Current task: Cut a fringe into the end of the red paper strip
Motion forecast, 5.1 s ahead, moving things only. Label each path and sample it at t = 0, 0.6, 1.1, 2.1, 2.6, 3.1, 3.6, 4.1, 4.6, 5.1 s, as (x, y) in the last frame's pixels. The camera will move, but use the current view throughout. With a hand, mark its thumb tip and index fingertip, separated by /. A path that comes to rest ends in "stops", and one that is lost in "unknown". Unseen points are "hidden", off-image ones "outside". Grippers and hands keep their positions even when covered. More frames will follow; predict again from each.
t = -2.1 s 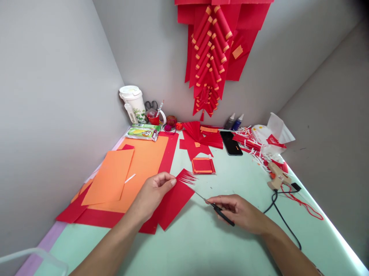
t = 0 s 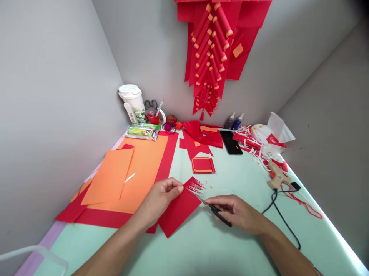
red paper strip with fringe: (179, 207) (180, 209) (180, 211) (174, 197) (175, 197) (175, 197) (175, 199) (175, 199) (177, 202) (178, 204)
left hand: (184, 185)/(182, 193) (186, 186)/(183, 194) (185, 186)/(184, 194) (175, 176)/(172, 183) (176, 177)/(174, 184) (177, 178)/(175, 185) (177, 177)/(175, 185) (178, 179)/(175, 186) (181, 180)/(177, 187) (183, 183)/(181, 190)

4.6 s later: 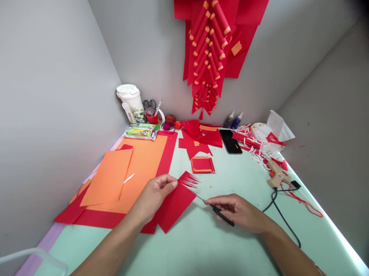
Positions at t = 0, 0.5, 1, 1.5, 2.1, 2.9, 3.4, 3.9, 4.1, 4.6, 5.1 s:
red paper strip with fringe: (176, 202) (178, 205) (179, 207) (180, 208) (181, 207) (181, 211) (181, 212) (177, 204) (173, 197) stops
left hand: (180, 181)/(176, 188) (182, 184)/(180, 191) (186, 186)/(183, 193) (185, 186)/(183, 193) (185, 187)/(183, 194) (185, 189)/(183, 195) (185, 189)/(183, 196) (181, 184)/(179, 190) (175, 178)/(173, 183) (175, 178)/(174, 183) (177, 180)/(176, 184)

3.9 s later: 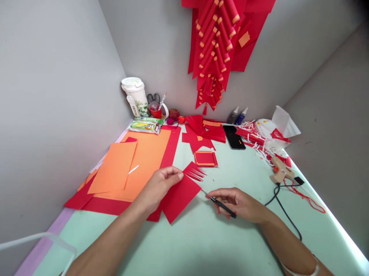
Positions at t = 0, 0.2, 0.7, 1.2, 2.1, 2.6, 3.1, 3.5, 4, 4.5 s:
red paper strip with fringe: (181, 193) (177, 186) (178, 185) (179, 186) (179, 188) (180, 189) (180, 190) (182, 193) (183, 194) (184, 196)
left hand: (185, 174)/(182, 180) (179, 169)/(177, 174) (179, 169)/(177, 174) (181, 170)/(179, 175) (180, 170)/(178, 177) (183, 171)/(180, 178) (184, 171)/(181, 179) (185, 173)/(184, 181) (187, 176)/(184, 183) (188, 176)/(185, 184)
right hand: (218, 210)/(207, 198) (221, 203)/(210, 195) (221, 205)/(210, 194) stops

